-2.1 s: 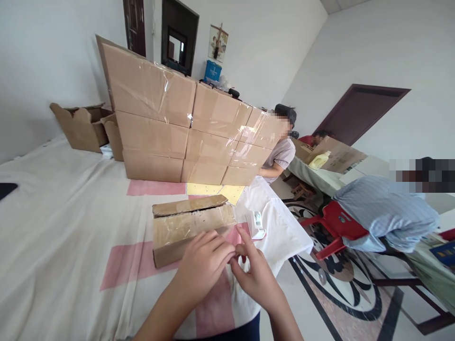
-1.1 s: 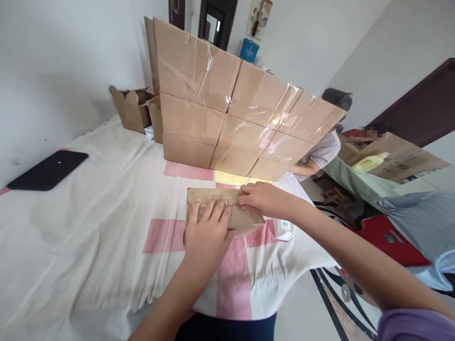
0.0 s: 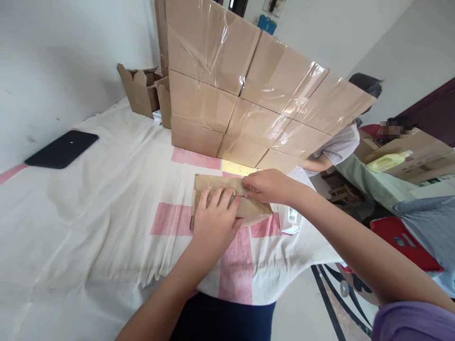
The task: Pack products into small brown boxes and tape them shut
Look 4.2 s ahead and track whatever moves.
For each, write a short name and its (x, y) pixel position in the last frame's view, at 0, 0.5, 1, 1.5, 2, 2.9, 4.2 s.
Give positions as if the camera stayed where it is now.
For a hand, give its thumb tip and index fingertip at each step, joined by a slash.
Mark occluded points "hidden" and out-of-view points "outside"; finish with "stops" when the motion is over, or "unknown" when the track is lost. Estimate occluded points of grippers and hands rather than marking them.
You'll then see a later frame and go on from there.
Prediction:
left hand: (239, 213)/(240, 198) (241, 215)/(250, 199) (243, 213)/(252, 202) (244, 213)/(254, 203) (250, 212)/(257, 199) (257, 212)/(254, 194) (255, 201)/(256, 202)
right hand: (247, 193)/(252, 194) (245, 191)/(243, 186) (245, 193)/(244, 182) (264, 201)/(261, 180) (267, 202)/(265, 180) (268, 200)/(268, 180) (269, 200)/(271, 182)

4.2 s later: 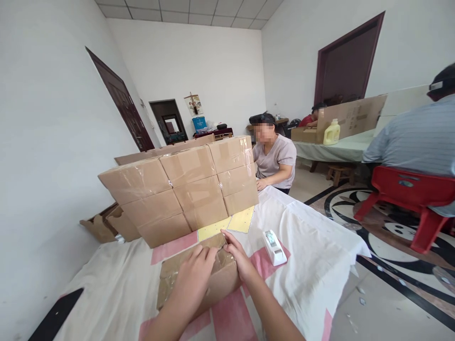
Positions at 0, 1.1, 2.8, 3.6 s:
small brown cardboard box: (199, 275) (197, 275) (260, 194) hidden
left hand: (206, 261)/(214, 260) (211, 280)/(216, 269) (135, 301)/(144, 293) (106, 226)/(82, 225)
right hand: (226, 249)/(221, 231) (231, 253)/(225, 240) (260, 195)/(268, 176) (107, 249)/(106, 238)

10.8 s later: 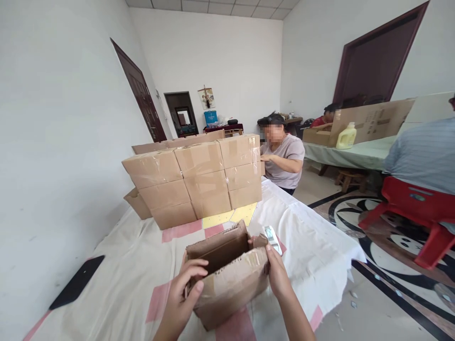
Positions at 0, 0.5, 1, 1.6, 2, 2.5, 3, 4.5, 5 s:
worn brown cardboard box with shiny tape: (227, 275) (230, 288) (230, 289) (226, 270) (219, 262) (212, 260) stops
left hand: (201, 280)/(206, 275) (213, 285)/(221, 275) (206, 280)/(208, 272) (225, 307)/(231, 279) (215, 281)/(219, 260) (254, 297)/(261, 295) (282, 254)/(272, 229) (275, 249)/(272, 232) (274, 250)/(273, 232)
right hand: (266, 244)/(253, 240) (270, 254)/(253, 253) (271, 260)/(256, 252) (261, 253)/(258, 245) (281, 236)/(279, 237) (272, 237)/(277, 246) (274, 238)/(278, 246) (278, 251)/(275, 259) (278, 252)/(276, 261)

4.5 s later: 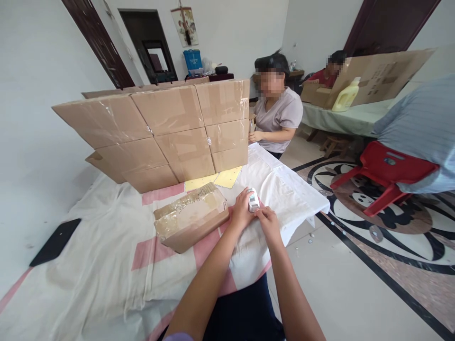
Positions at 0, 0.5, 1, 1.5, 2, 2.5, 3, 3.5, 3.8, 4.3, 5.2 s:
strip of clear tape: hidden hidden hidden hidden hidden hidden hidden (255, 214) (246, 232) (191, 222) (189, 200)
left hand: (255, 208)/(254, 193) (254, 209)/(255, 193) (255, 212)/(258, 210) (255, 213)/(259, 211) (253, 212)/(258, 211) (252, 212)/(258, 210) (250, 214)/(258, 208) (250, 212)/(254, 208) (243, 230)/(245, 235) (186, 221)/(192, 223) (188, 202)/(189, 211)
right hand: (257, 210)/(254, 216) (258, 210)/(255, 218) (259, 210)/(256, 218) (259, 211)/(257, 219) (258, 210)/(256, 219) (258, 210)/(255, 218) (258, 211)/(256, 218) (257, 216)/(255, 223) (245, 231)/(244, 239) (218, 198)/(212, 188) (215, 198)/(210, 200)

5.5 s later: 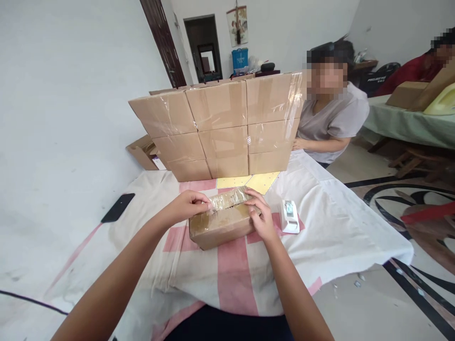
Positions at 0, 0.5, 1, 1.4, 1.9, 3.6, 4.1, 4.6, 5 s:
worn brown cardboard box with shiny tape: (222, 218) (224, 218) (223, 218) (222, 220) (222, 222) (313, 168) (320, 169) (320, 169) hidden
strip of clear tape: (212, 205) (204, 211) hidden hidden hidden hidden hidden hidden hidden
left hand: (213, 207)/(212, 215) (203, 215)/(203, 219) (201, 211)/(199, 197) (202, 215)/(197, 200) (197, 231)/(201, 220) unknown
right hand: (251, 207)/(245, 207) (251, 206)/(245, 207) (251, 207)/(245, 207) (251, 208)/(246, 207) (243, 231)/(250, 194) (307, 171)/(341, 161) (227, 172)/(229, 169) (138, 169)/(144, 166) (153, 157)/(162, 152)

